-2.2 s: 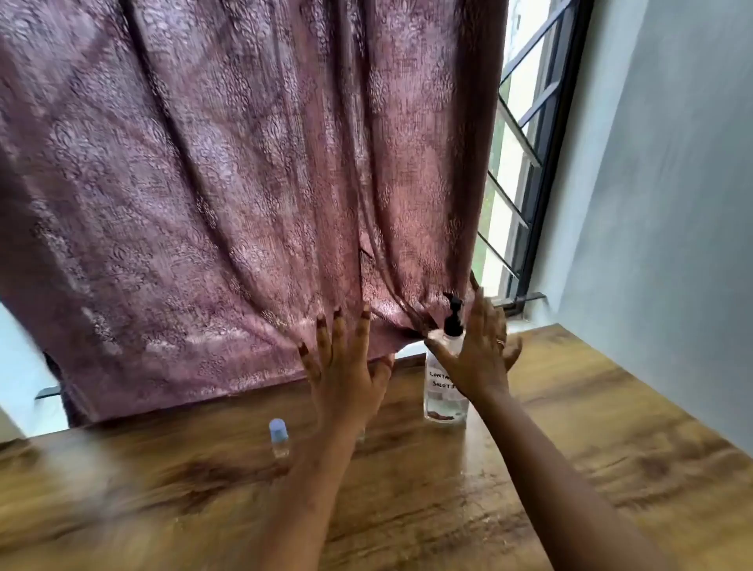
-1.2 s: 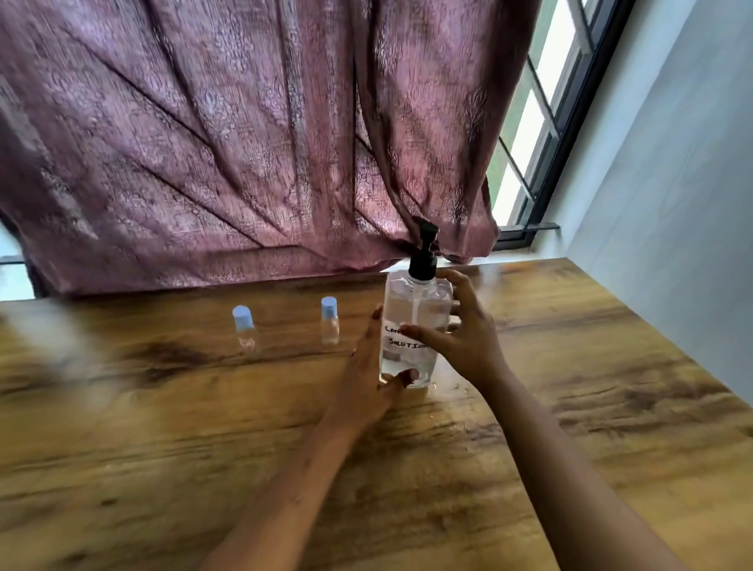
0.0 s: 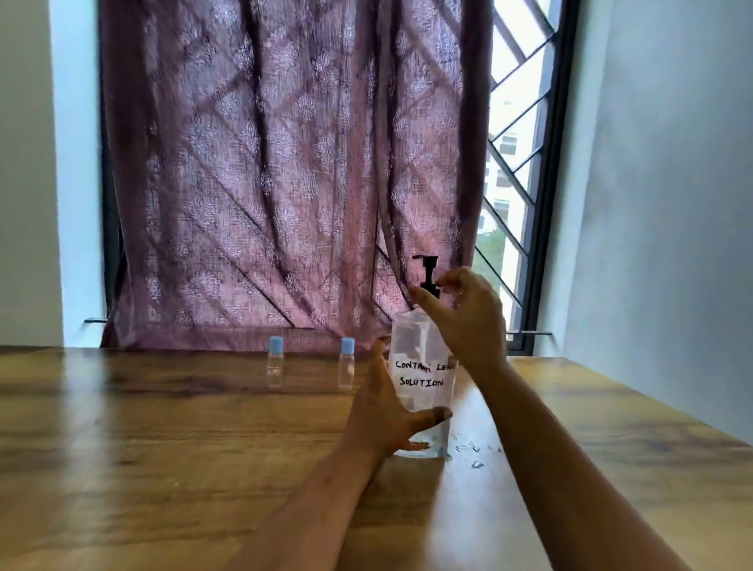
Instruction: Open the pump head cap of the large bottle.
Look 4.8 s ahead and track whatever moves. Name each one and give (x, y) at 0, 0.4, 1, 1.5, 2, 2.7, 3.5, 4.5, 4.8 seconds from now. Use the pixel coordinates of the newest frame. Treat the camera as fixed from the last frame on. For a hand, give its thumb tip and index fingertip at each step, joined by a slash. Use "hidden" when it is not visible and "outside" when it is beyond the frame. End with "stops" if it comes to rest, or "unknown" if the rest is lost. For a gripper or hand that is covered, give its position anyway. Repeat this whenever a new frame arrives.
large clear labeled bottle: (421, 380) (406, 373) (407, 373) (406, 375) (406, 374) (405, 373) (409, 375) (410, 373) (411, 369)
black pump head with tube: (429, 283) (416, 279) (413, 281) (412, 283) (414, 282) (417, 281) (419, 279) (420, 276) (425, 275)
left hand: (451, 409)/(396, 332) (437, 403)/(384, 329) (433, 407)/(396, 335) (431, 409)/(397, 344) (431, 409)/(398, 346) (435, 410)/(401, 341) (436, 409)/(402, 345) (441, 409)/(407, 343) (442, 402)/(400, 333)
right hand: (409, 288)/(432, 284) (399, 283)/(414, 280) (409, 284)/(409, 280) (413, 287)/(410, 277) (420, 287)/(415, 275) (413, 285)/(413, 277) (425, 285)/(416, 276) (417, 281)/(411, 271) (411, 286)/(415, 267)

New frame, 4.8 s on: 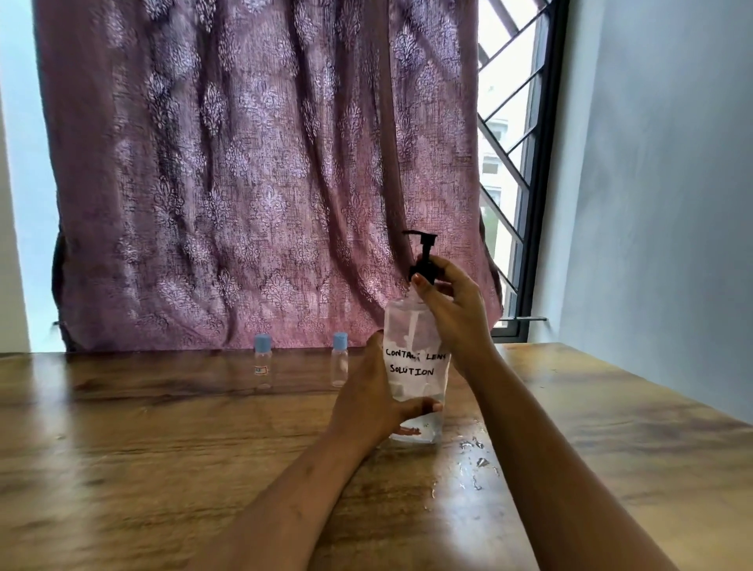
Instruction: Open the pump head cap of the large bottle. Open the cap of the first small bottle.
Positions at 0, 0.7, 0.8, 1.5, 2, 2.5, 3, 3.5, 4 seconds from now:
black pump head with tube: (425, 265) (496, 116) (521, 86) (483, 372) (483, 412) (483, 419) stops
small clear bottle: (339, 366) (339, 366) (339, 366) (339, 366) (339, 366) (339, 366) (335, 363) (323, 379) (310, 412)
small light blue cap: (340, 341) (340, 341) (340, 341) (340, 341) (340, 341) (340, 341) (338, 341) (326, 348) (305, 373)
left hand: (450, 403)/(401, 329) (444, 390)/(383, 316) (442, 390)/(379, 316) (391, 356)/(372, 320) (367, 370)/(358, 341) (284, 372)/(283, 365) (265, 366)/(268, 360) (303, 378)/(306, 359) (305, 423)/(312, 385)
right hand: (413, 278)/(416, 257) (487, 134)/(493, 106) (503, 110)/(508, 77) (492, 387)/(465, 364) (463, 427)/(471, 410) (382, 339)/(395, 382) (326, 359)/(353, 345) (311, 363)/(325, 352) (283, 392)/(300, 370)

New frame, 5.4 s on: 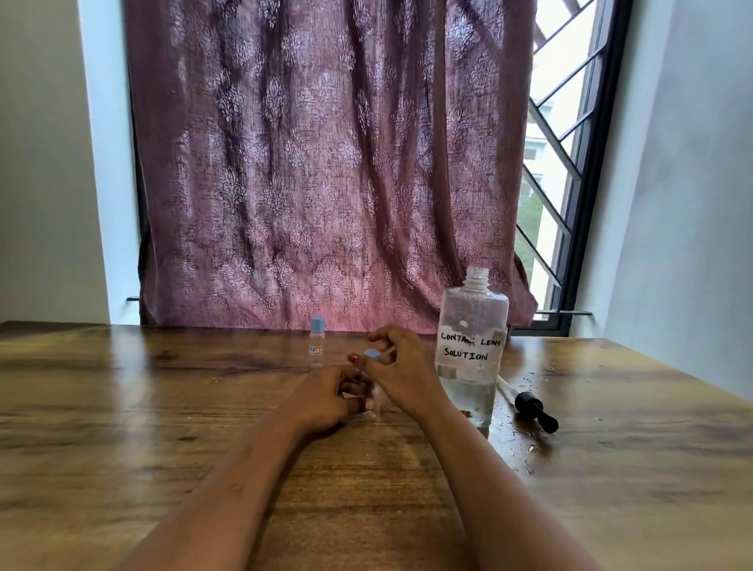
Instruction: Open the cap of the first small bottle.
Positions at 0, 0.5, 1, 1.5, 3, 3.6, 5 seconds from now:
small light blue cap: (372, 356) (373, 355) (372, 354) (371, 355) (373, 353) (373, 354) (383, 336)

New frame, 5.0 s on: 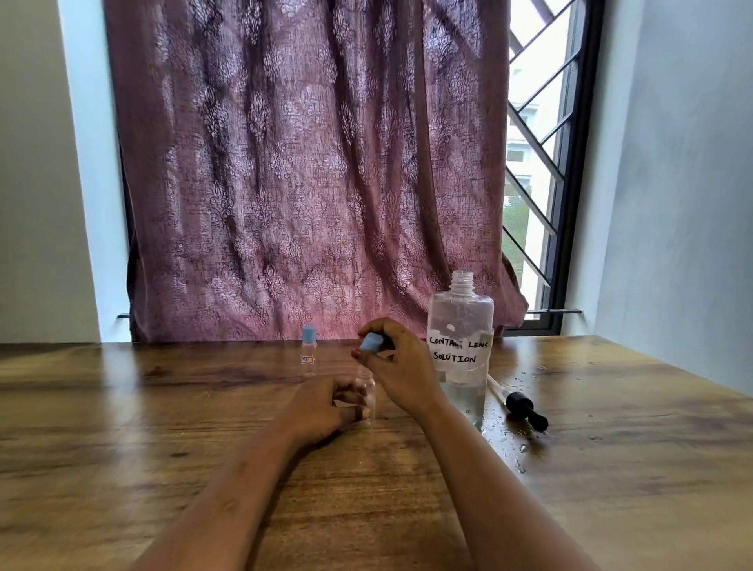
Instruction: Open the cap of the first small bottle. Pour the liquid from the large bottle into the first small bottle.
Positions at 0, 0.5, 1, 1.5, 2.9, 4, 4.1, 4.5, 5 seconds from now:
large clear labeled bottle: (458, 357) (458, 357) (458, 357) (458, 357) (458, 357) (452, 353) (449, 353) (472, 363) (456, 369)
small light blue cap: (372, 343) (362, 347) (332, 378) (339, 412) (344, 422) stops
left hand: (367, 414)/(371, 400) (378, 365)/(369, 330) (339, 395)/(333, 374) (344, 428)/(345, 410) (373, 402)/(362, 363) (385, 398)/(370, 388) (385, 397)/(370, 387) (383, 397)/(370, 383) (372, 390)/(360, 374)
right hand: (351, 350)/(359, 333) (360, 327)/(376, 327) (336, 368)/(346, 355) (345, 398)/(346, 368) (334, 381)/(344, 355) (412, 324)/(483, 290) (409, 328)/(473, 288) (424, 356)/(435, 298) (422, 374)/(390, 314)

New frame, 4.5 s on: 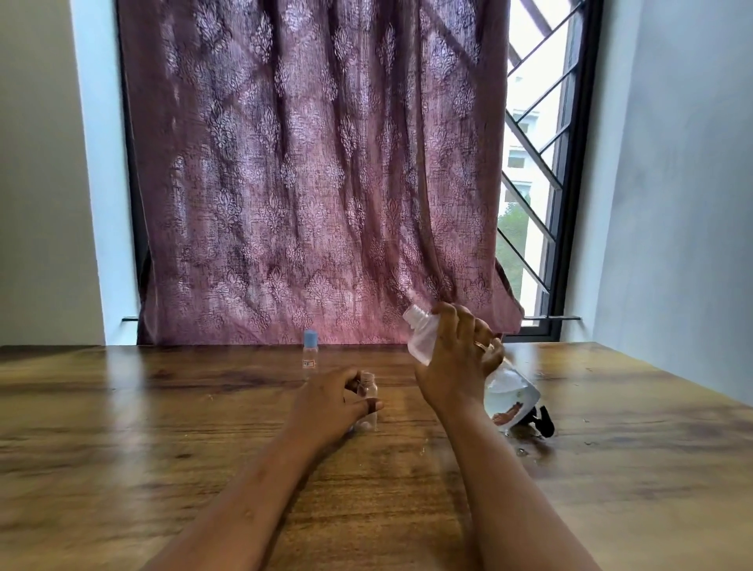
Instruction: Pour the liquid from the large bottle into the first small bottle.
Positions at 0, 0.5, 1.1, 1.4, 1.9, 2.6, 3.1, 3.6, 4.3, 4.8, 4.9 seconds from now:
large clear labeled bottle: (471, 369) (455, 374) (438, 368) (440, 367) (439, 361) stops
small clear bottle: (367, 400) (357, 395) stops
left hand: (383, 401)/(370, 388) (372, 394)/(361, 379) (366, 391)/(357, 382) (365, 391)/(357, 377) (361, 389)/(354, 370) (361, 388)/(354, 371) (363, 390)/(359, 377) stops
right hand: (424, 361)/(435, 305) (422, 379)/(390, 320) (413, 385)/(365, 333) (413, 386)/(365, 337) (412, 386)/(363, 338) (414, 389)/(363, 345) (417, 393)/(365, 347) (416, 389)/(363, 345) stops

